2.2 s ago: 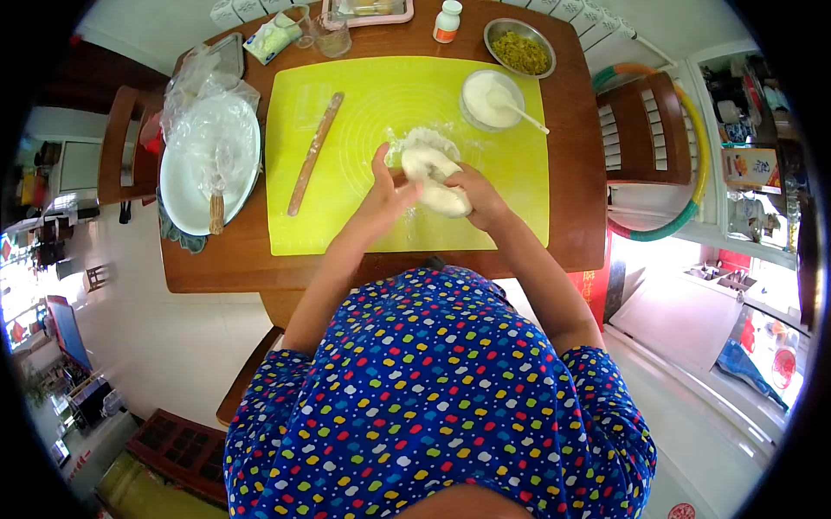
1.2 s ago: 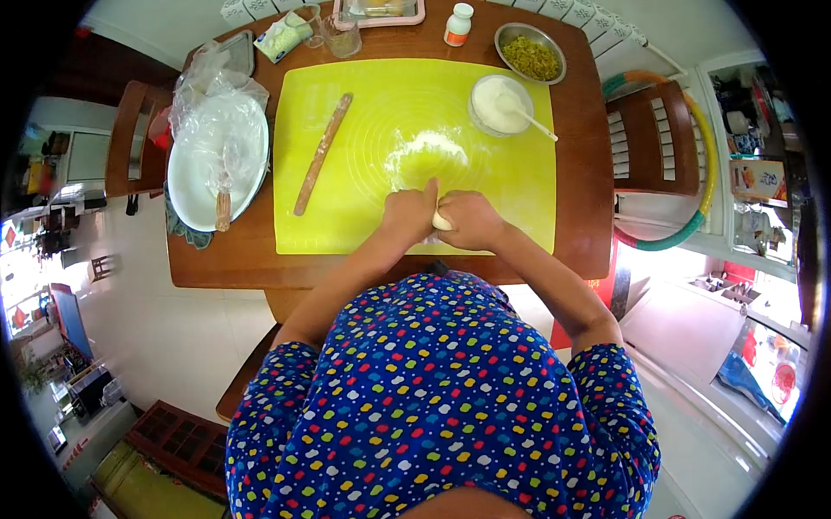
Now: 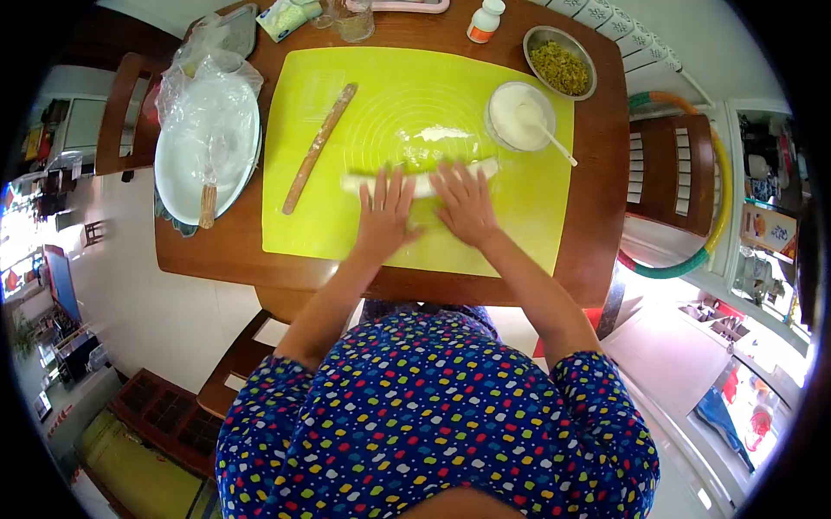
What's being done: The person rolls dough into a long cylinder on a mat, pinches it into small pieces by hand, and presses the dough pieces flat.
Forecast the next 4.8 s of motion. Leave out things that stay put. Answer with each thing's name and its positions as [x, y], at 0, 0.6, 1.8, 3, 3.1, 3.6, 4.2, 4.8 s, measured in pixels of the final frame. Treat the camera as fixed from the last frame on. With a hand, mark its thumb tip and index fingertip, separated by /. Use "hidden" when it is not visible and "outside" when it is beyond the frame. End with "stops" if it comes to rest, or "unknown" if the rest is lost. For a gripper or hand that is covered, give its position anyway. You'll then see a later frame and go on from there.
white dough: [421, 184] [407, 200] [401, 191] [379, 190] [384, 196] [389, 203] [397, 196] [389, 192]
left hand: [422, 223]/[407, 171] [365, 191]/[369, 183] [405, 151]/[403, 125] [343, 204]/[327, 171] [334, 215]/[324, 191] [284, 199]/[288, 188] [367, 192]/[360, 161] [326, 159]/[315, 138]
right hand: [436, 204]/[432, 170] [443, 205]/[438, 190] [424, 150]/[430, 129] [391, 211]/[393, 177] [395, 213]/[397, 185] [502, 222]/[511, 214] [407, 175]/[408, 147] [416, 187]/[418, 158]

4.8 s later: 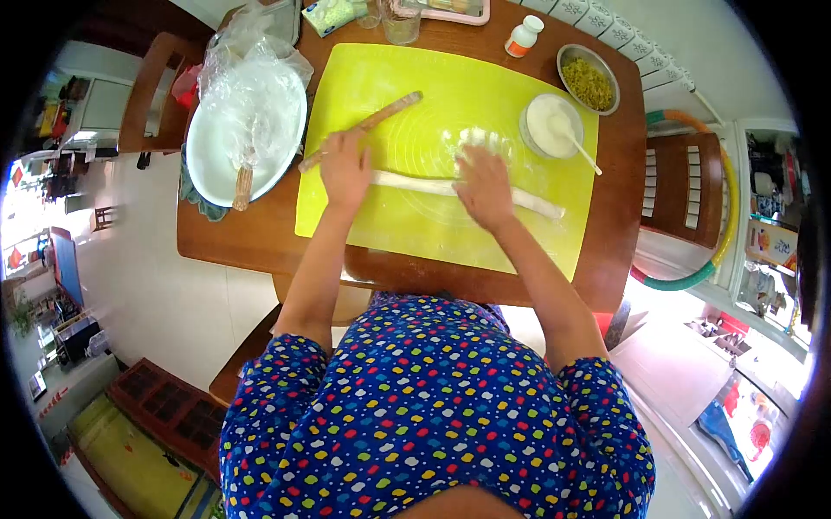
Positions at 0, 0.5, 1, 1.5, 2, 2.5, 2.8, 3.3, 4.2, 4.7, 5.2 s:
white dough: [441, 187] [450, 198] [450, 198] [450, 198] [492, 200] [490, 210] [481, 224] [482, 209] [489, 231] [455, 234] [462, 233]
wooden rolling pin: [364, 126] [364, 126] [364, 126] [364, 126] [364, 126] [423, 130] [438, 75] stops
lime green silicone mat: [448, 156] [445, 152] [462, 162] [467, 184] [472, 189] stops
left hand: [370, 154]/[361, 133] [326, 159]/[307, 152] [327, 177]/[313, 172] [345, 209]/[326, 195] [449, 200]/[446, 165] [419, 131]/[422, 115] [444, 223]/[431, 190] [419, 174]/[403, 143] [416, 225]/[409, 213] [430, 205]/[431, 182] [446, 244]/[443, 203]
right hand: [456, 188]/[460, 160] [553, 246]/[579, 239] [577, 246]/[585, 244] [584, 272]/[598, 261] [482, 208]/[489, 173] [481, 208]/[482, 184] [468, 216]/[472, 187] [513, 187]/[513, 172] [504, 240]/[510, 231] [472, 217]/[469, 190] [474, 241]/[476, 205]

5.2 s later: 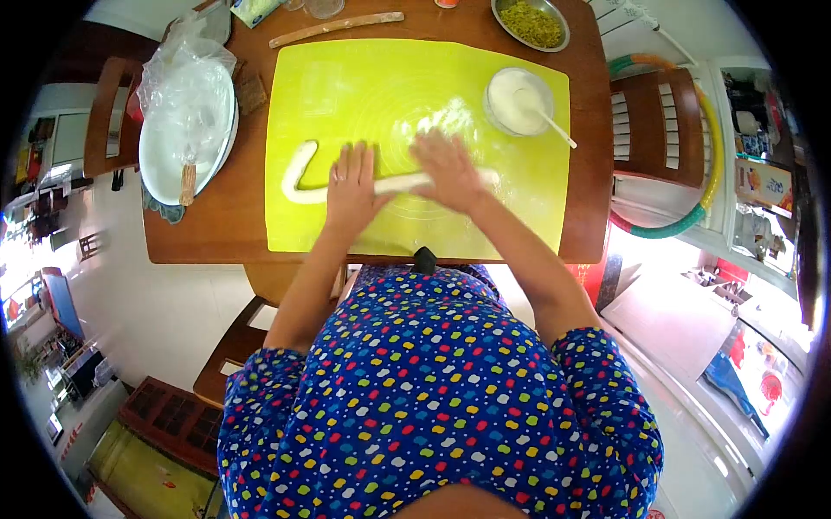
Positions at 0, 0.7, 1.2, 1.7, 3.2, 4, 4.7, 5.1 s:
white dough: [387, 184] [398, 186] [364, 198] [361, 190] [343, 197] [327, 200] [331, 197] [323, 199]
left hand: [388, 203]/[376, 160] [402, 194]/[393, 176] [343, 219]/[328, 208] [337, 209]/[322, 189] [442, 173]/[431, 171] [427, 162]/[403, 126] [433, 168]/[424, 167] [424, 157]/[417, 146]
right hand: [419, 196]/[416, 158] [451, 179]/[443, 155] [419, 195]/[419, 188] [443, 182]/[455, 170] [419, 172]/[429, 159] [437, 155]/[439, 129] [413, 159]/[423, 153] [414, 155]/[415, 140]

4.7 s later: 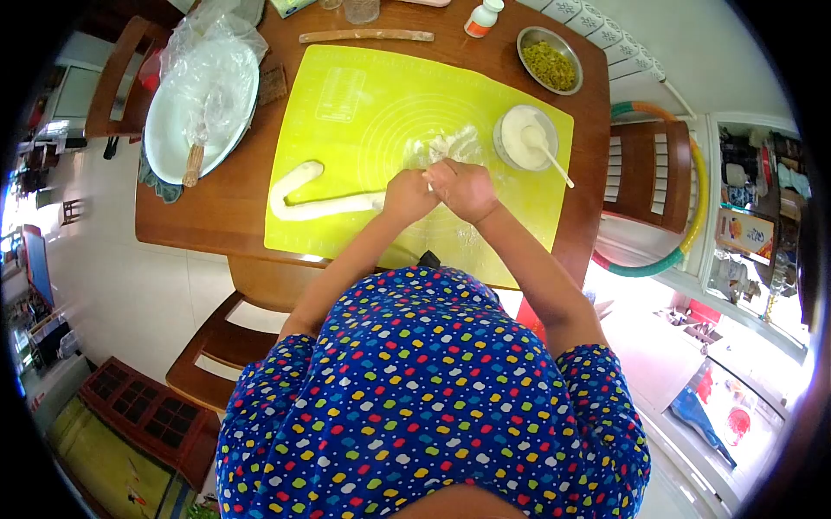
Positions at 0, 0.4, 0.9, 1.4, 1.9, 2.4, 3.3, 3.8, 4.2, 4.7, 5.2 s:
white dough: [340, 204] [334, 204] [332, 205] [324, 209] [322, 205] [324, 205] stops
left hand: [442, 191]/[432, 188] [437, 179]/[431, 167] [433, 191]/[424, 187] [426, 181]/[420, 173] [430, 193]/[419, 182] [429, 180]/[421, 182] [430, 182]/[417, 138] [430, 185]/[422, 181] [436, 197]/[427, 191] [428, 186]/[424, 178] [427, 192]/[419, 180]
right hand: [427, 180]/[436, 175] [430, 176]/[432, 162] [427, 170]/[432, 168] [409, 177]/[418, 168] [432, 156]/[435, 147] [417, 171]/[424, 159] [447, 156]/[452, 151] [428, 168]/[431, 161] [437, 163]/[445, 159] [417, 177]/[424, 169] [443, 165]/[445, 148]

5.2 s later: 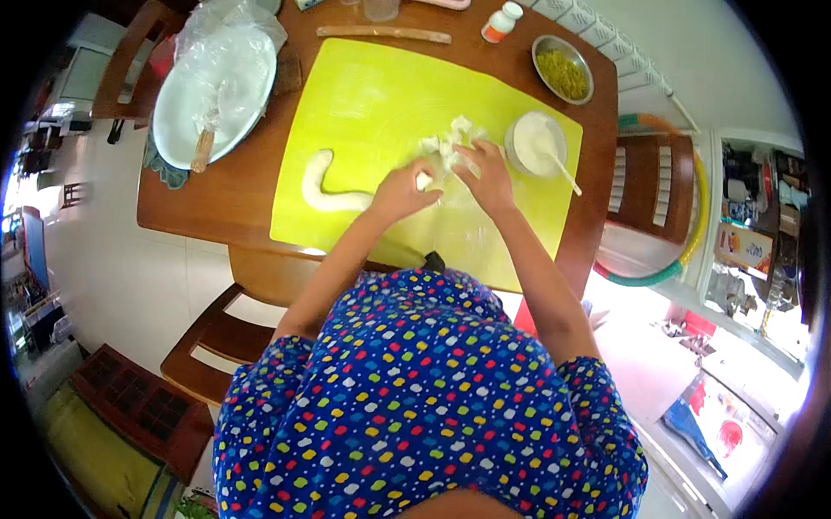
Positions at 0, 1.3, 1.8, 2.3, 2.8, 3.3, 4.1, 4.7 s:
white dough: [340, 201] [348, 200] [353, 200] [353, 199] [350, 196] [356, 196] [376, 197] [381, 196]
left hand: [439, 192]/[431, 180] [442, 195]/[433, 191] [448, 190]/[440, 173] [443, 202]/[433, 197] [435, 184]/[428, 172] [432, 199]/[421, 195] [459, 205]/[448, 197] [457, 197]/[452, 190]
right hand: [455, 167]/[458, 150] [425, 183]/[434, 178] [435, 181]/[442, 169] [431, 178]/[440, 177] [417, 180]/[423, 171] [432, 160]/[436, 154] [457, 169]/[465, 165] [451, 179]/[457, 173]

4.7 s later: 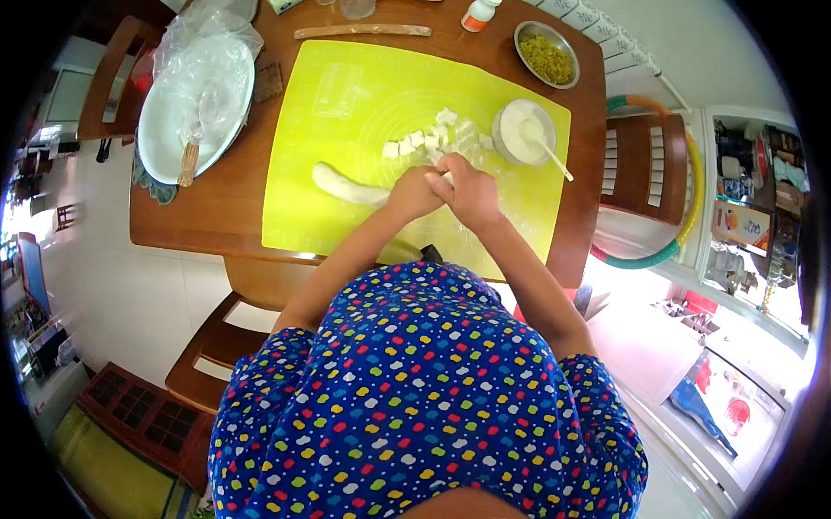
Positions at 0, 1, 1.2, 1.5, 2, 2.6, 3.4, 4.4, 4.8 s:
white dough: [370, 196] [373, 189] [369, 189] [371, 190] [371, 189] [374, 188] [410, 207] stops
white plastic spoon: [547, 149] [547, 149] [547, 149] [547, 149] [547, 149] [547, 149] [547, 149] [539, 135] [526, 132]
small white dough pieces: [434, 139] [434, 139] [434, 139] [434, 139] [434, 139] [434, 139] [451, 130] stops
left hand: [447, 192]/[441, 185] [445, 193]/[438, 190] [447, 200]/[440, 196] [451, 186]/[446, 173] [447, 196]/[437, 189] [444, 195]/[435, 190] [443, 174]/[443, 164] [392, 116]/[398, 109] [403, 121]/[393, 120]
right hand: [438, 174]/[445, 168] [439, 174]/[446, 171] [458, 166]/[461, 153] [437, 178]/[443, 170] [455, 155]/[462, 150] [427, 183]/[438, 175] [461, 158]/[459, 123] [542, 141]/[541, 140] [530, 146]/[525, 148]

